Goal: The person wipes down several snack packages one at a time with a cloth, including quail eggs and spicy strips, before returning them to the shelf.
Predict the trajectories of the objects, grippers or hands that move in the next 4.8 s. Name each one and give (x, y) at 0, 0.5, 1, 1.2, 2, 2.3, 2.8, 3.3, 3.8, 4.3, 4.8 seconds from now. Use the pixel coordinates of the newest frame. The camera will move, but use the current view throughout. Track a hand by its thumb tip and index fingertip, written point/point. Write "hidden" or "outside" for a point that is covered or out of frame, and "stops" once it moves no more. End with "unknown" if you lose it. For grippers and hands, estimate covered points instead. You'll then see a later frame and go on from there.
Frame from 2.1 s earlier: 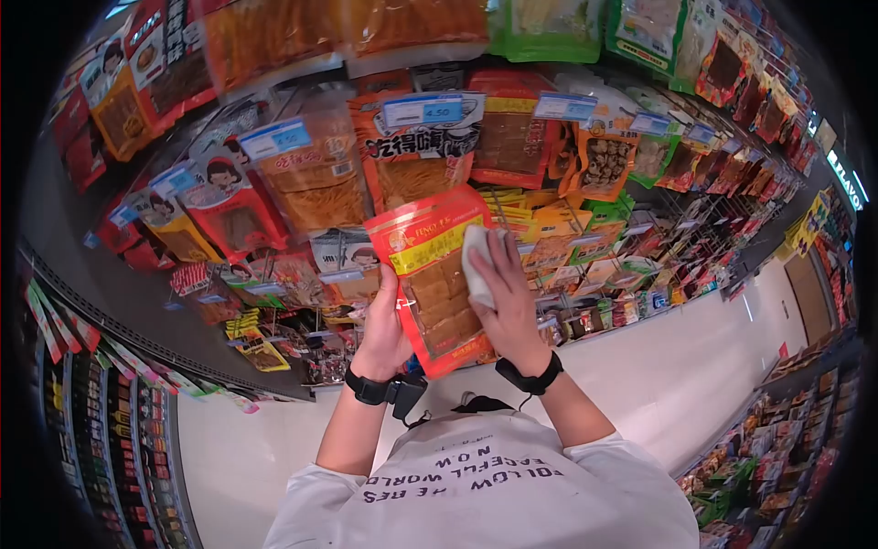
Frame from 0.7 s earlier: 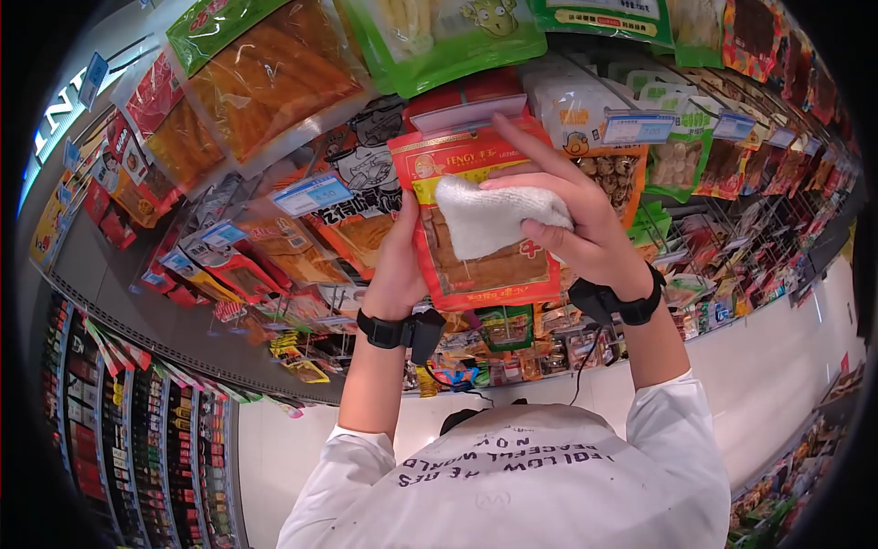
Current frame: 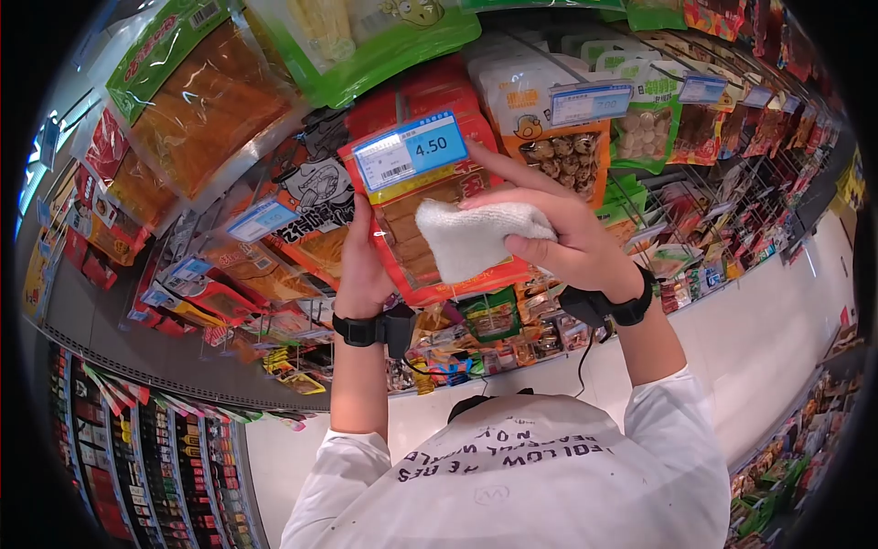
red dried tofu snack packet: (432, 206) (427, 185) stops
orange quail egg packet: (556, 144) (556, 144) (555, 152) (557, 163) (526, 409) (516, 476) (597, 502) (672, 504) (640, 503) (650, 505) (660, 501)
white cloth: (476, 236) (609, 264) (584, 220) (599, 232) (534, 465) (535, 518) (639, 510) (721, 497) (685, 511) (706, 502) (712, 496)
left hand: (353, 194)/(415, 178) (461, 344)/(469, 320) (529, 226)/(515, 186) (530, 220)/(518, 196) (509, 402)/(518, 394) (504, 477)/(514, 465) (598, 511)/(609, 491) (679, 501)/(694, 484) (621, 525)/(652, 495) (645, 520)/(664, 491) (656, 517)/(672, 488)
right hand: (507, 249)/(472, 207) (627, 266)/(620, 237) (607, 217)/(598, 193) (625, 229)/(611, 204) (553, 461)/(555, 438) (554, 515)/(553, 498) (620, 531)/(628, 516) (700, 517)/(719, 498) (671, 529)/(676, 525) (696, 516)/(707, 499) (702, 508)/(717, 493)

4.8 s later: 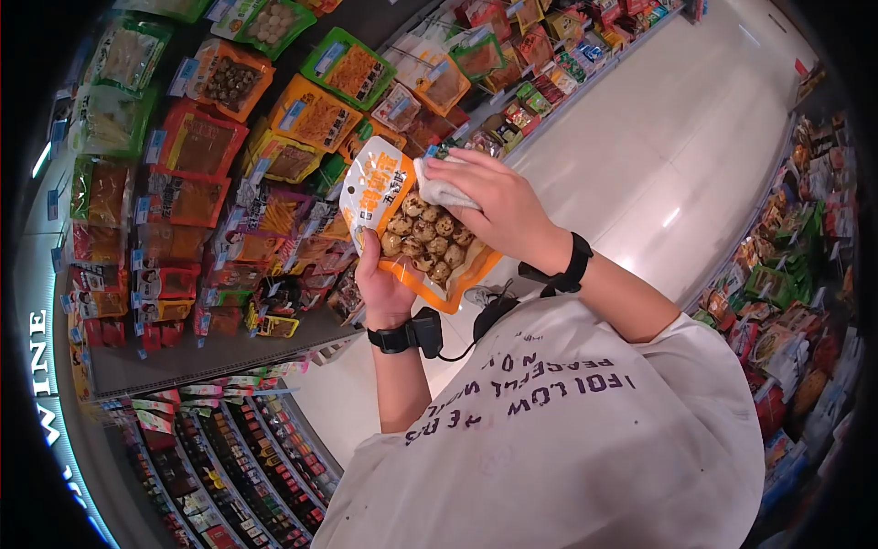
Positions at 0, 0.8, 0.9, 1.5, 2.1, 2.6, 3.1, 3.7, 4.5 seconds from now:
orange quail egg packet: (418, 226) (383, 213) (384, 214) (380, 211) (404, 202) (419, 184) (403, 183) (393, 189) (453, 207)
white cloth: (442, 184) (429, 225) (439, 204) (453, 221) (415, 242) (424, 230) (427, 216) (453, 238) (493, 209)
left hand: (361, 232)/(387, 200) (327, 237)/(344, 202) (334, 232)/(354, 195) (326, 235)/(344, 198) (349, 229)/(371, 190) (367, 213)/(395, 179) (346, 212)/(366, 176) (333, 211)/(352, 177) (452, 221)/(439, 183)
right hand: (458, 208)/(434, 175) (458, 246)/(426, 227) (463, 230)/(431, 207) (474, 245)/(448, 214) (445, 277)/(408, 263) (443, 257)/(414, 239) (452, 253)/(426, 230) (478, 267)/(437, 256) (467, 221)/(457, 185)

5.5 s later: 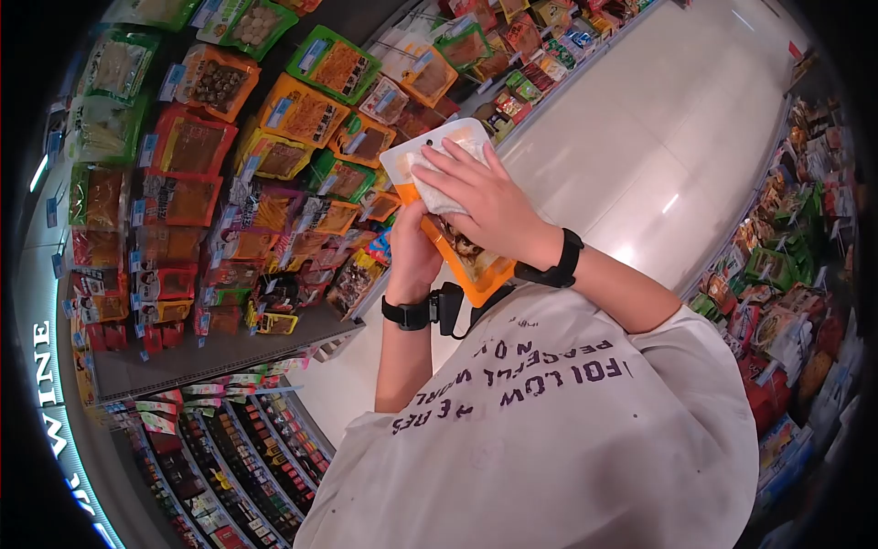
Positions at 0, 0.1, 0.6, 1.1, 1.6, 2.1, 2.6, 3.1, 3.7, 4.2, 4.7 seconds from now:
orange quail egg packet: (450, 213) (450, 210) (457, 213) (428, 205) (421, 213) (377, 214) (369, 223) (349, 232) (335, 245) (359, 249) (360, 210)
white cloth: (447, 172) (465, 155) (463, 150) (416, 202) (426, 170) (419, 215) (395, 207) (399, 206) (383, 281) (380, 255) (389, 189)
left hand: (421, 199)/(431, 187) (415, 196)/(428, 182) (434, 212)/(439, 189) (407, 224)/(409, 198) (396, 221)/(402, 201) (330, 225)/(352, 193) (319, 239)/(340, 204) (304, 257)/(317, 224) (295, 281)/(302, 248) (334, 271)/(345, 240) (319, 229)/(338, 216)
right hand: (446, 211)/(427, 171) (461, 197)/(443, 155) (469, 183)/(447, 141) (431, 227)/(402, 211) (442, 197)/(419, 178) (447, 243)/(412, 230) (421, 218)/(378, 203) (426, 234)/(392, 230) (409, 294)/(372, 292) (396, 283)/(363, 243) (371, 205)/(374, 185)

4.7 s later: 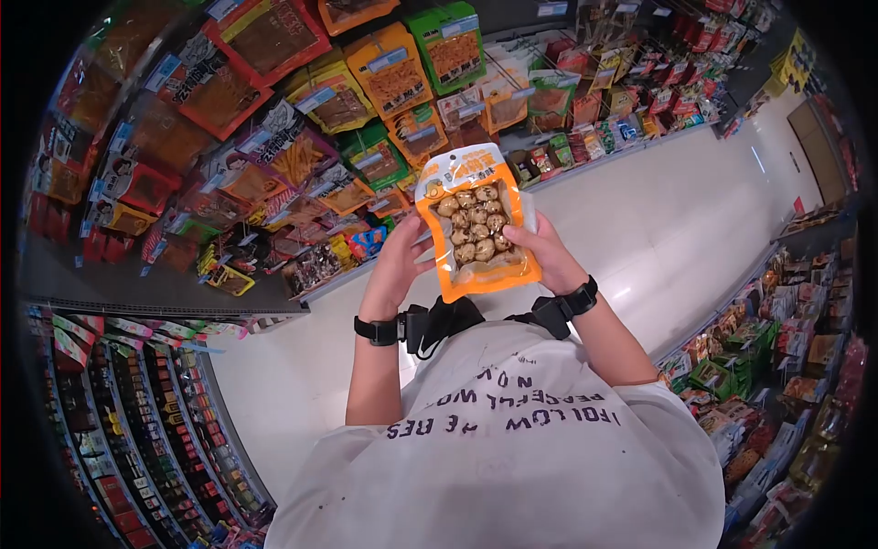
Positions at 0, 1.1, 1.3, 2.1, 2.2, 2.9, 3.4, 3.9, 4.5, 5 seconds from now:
orange quail egg packet: (476, 222) (340, 154) (330, 151) (387, 150) (382, 141) (340, 33) outside outside stops
white cloth: (527, 220) (332, 184) (349, 151) (368, 115) (367, 132) outside outside outside (403, 59) (388, 118)
left hand: (416, 219)/(429, 211) (275, 183)/(295, 157) (278, 171)/(297, 146) (350, 143)/(382, 139) (342, 138)/(373, 131) (311, 20)/(327, 21) outside outside (354, 66)/(356, 25) (369, 118)/(384, 113)
right hand: (508, 227)/(502, 204) (353, 222)/(313, 193) (360, 193)/(329, 154) (377, 142)/(356, 102) (380, 158)/(350, 119) outside outside outside (413, 31)/(396, 43) (404, 92)/(408, 102)

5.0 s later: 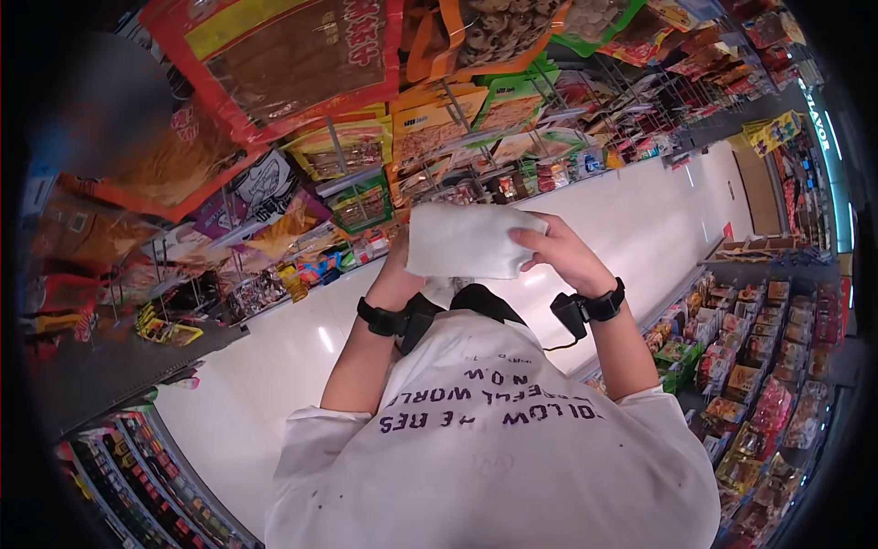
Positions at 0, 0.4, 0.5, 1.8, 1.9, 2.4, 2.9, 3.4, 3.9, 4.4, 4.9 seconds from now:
green quail egg packet: (599, 21) (599, 21) (599, 21) (599, 21) (599, 21) (599, 21) (647, 31) (653, 153) (686, 230) (643, 199) (535, 193)
white cloth: (469, 242) (545, 263) (567, 264) (636, 197) (637, 160) (625, 56) (678, 98) (682, 190) (709, 242) (698, 250) (641, 241)
left hand: (431, 225)/(447, 214) (496, 234)/(518, 231) (529, 236)/(542, 232) (620, 188)/(612, 177) (607, 134)/(601, 119) (584, 42)/(557, 4) (651, 53)/(637, 48) (658, 152)/(642, 142) (691, 223)/(679, 210) (666, 194)/(636, 182) (542, 194)/(520, 183)
right hand: (515, 231)/(501, 227) (585, 238)/(570, 243) (603, 239)/(587, 242) (652, 183)/(625, 171) (652, 153)/(627, 138) (641, 54)/(621, 33) (685, 94)/(674, 72) (688, 173)/(672, 162) (704, 247)/(715, 227) (696, 261)/(703, 241) (645, 250)/(642, 229)

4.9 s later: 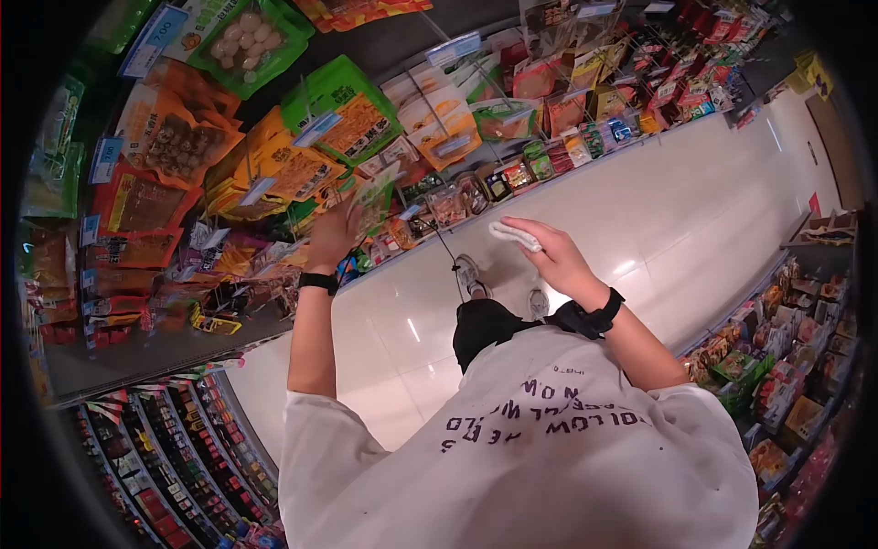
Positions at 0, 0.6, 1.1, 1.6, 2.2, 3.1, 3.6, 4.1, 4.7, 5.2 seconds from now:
green quail egg packet: (368, 203) (403, 217) (462, 239) (575, 292) (556, 279) (494, 347) (482, 344) (456, 352) (487, 329) (488, 336)
white cloth: (514, 236) (441, 214) (479, 164) (596, 260) (569, 323) (540, 330) (535, 302) (517, 307) (501, 350) (492, 362)
left hand: (360, 204)/(352, 197) (386, 211)/(390, 216) (421, 232)/(449, 210) (506, 293)/(544, 246) (459, 313)/(504, 252) (421, 372)/(453, 323) (402, 362)/(426, 309) (405, 375)/(442, 306) (427, 354)/(455, 305) (426, 366)/(453, 320)
right hand: (532, 248)/(508, 219) (454, 225)/(433, 203) (482, 213)/(453, 170) (573, 307)/(569, 276) (561, 362)/(546, 350) (532, 361)/(518, 357) (542, 321)/(534, 296) (532, 317)/(524, 302) (500, 378)/(479, 380) (490, 389)/(472, 392)

